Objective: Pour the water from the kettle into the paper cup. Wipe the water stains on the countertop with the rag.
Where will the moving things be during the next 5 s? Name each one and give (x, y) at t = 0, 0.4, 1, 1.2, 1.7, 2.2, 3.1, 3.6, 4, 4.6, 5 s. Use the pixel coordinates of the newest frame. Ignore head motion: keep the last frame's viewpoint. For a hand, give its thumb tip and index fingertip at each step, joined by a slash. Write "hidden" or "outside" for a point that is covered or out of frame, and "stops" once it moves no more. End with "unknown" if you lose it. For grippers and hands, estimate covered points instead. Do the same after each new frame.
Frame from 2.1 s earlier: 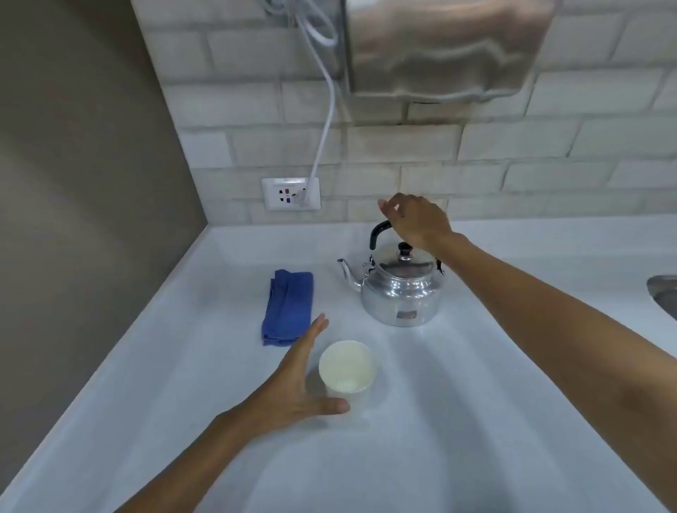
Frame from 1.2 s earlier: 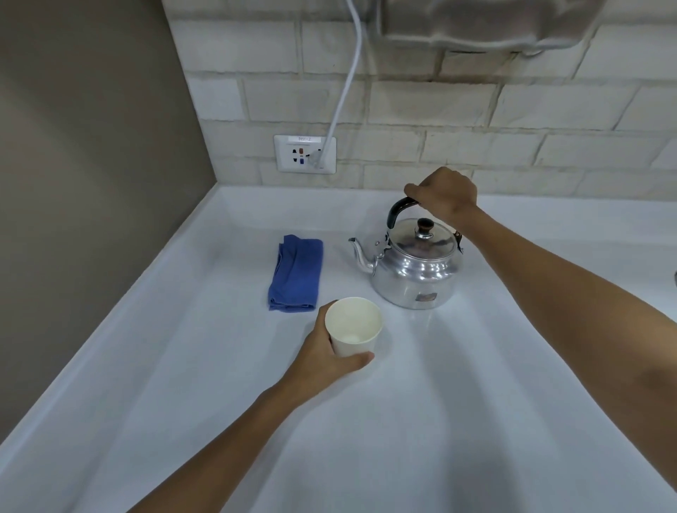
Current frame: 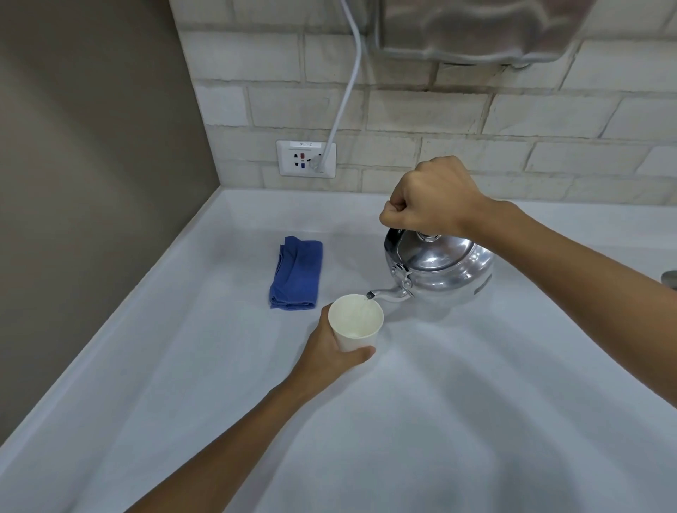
silver metal kettle with black handle: (438, 265) (439, 261) (441, 258) (440, 257) (442, 255) (445, 254) (446, 250) (446, 250) (444, 267) (412, 250) (411, 256)
right hand: (401, 206)/(423, 203) (396, 206)/(420, 205) (394, 203)/(420, 202) (394, 202)/(419, 200) (394, 201)/(417, 200) (393, 201)/(418, 200) (393, 196)/(419, 197) (394, 197)/(417, 199) (400, 203)/(428, 203) (411, 168)/(420, 187) (411, 184)/(417, 196)

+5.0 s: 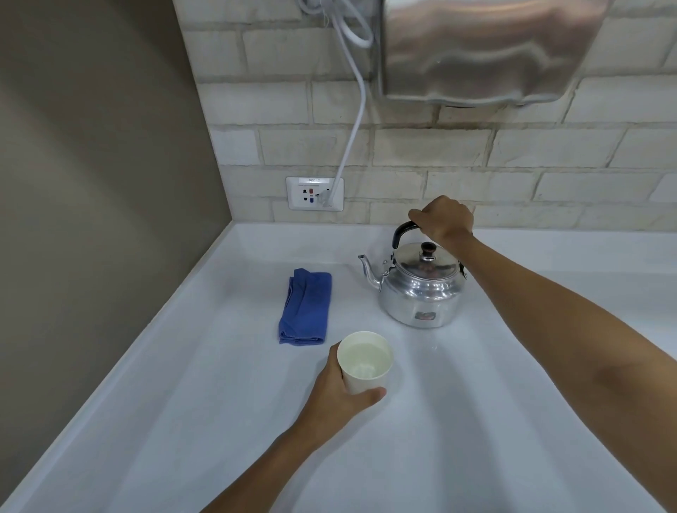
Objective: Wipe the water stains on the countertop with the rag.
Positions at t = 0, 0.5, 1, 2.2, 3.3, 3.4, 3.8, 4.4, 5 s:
folded blue rag: (306, 307) (306, 307) (309, 308) (319, 343) (244, 441) (239, 447) (335, 507) (320, 501) outside
left hand: (385, 392)/(357, 342) (386, 401)/(359, 341) (310, 302)/(302, 278) (325, 340)/(333, 313) (253, 429)/(247, 392) (253, 436)/(241, 403) (354, 488)/(345, 452) (279, 393)/(269, 361) (279, 394)/(269, 361)
right hand: (418, 218)/(425, 229) (416, 209)/(422, 218) (398, 361)/(413, 337) (405, 363)/(413, 336) (405, 363)/(413, 337) (406, 363)/(413, 336) (422, 360)/(426, 335) (273, 496)/(301, 432) outside/(339, 483)

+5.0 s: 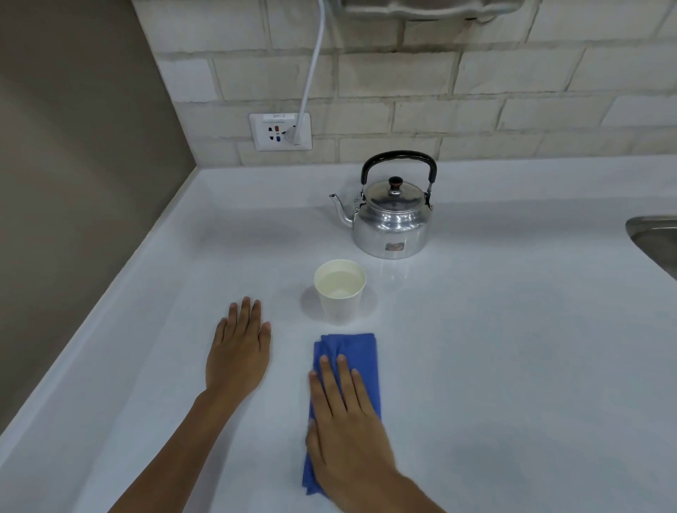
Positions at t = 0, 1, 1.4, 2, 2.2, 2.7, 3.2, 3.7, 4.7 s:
folded blue rag: (344, 410) (417, 313) (390, 301) (366, 380) (364, 387) (369, 385) (249, 356) (272, 316) (297, 247)
left hand: (263, 324)/(250, 296) (263, 324)/(250, 295) (261, 325)/(250, 297) (263, 323)/(249, 296) (268, 328)/(263, 311) (404, 390)/(393, 365) (265, 336)/(252, 313) (284, 305)/(279, 276) (310, 238)/(302, 218)
right hand: (318, 420)/(323, 387) (399, 314)/(391, 279) (382, 304)/(361, 278) (339, 384)/(348, 350) (364, 340)/(368, 304) (406, 295)/(409, 271) stops

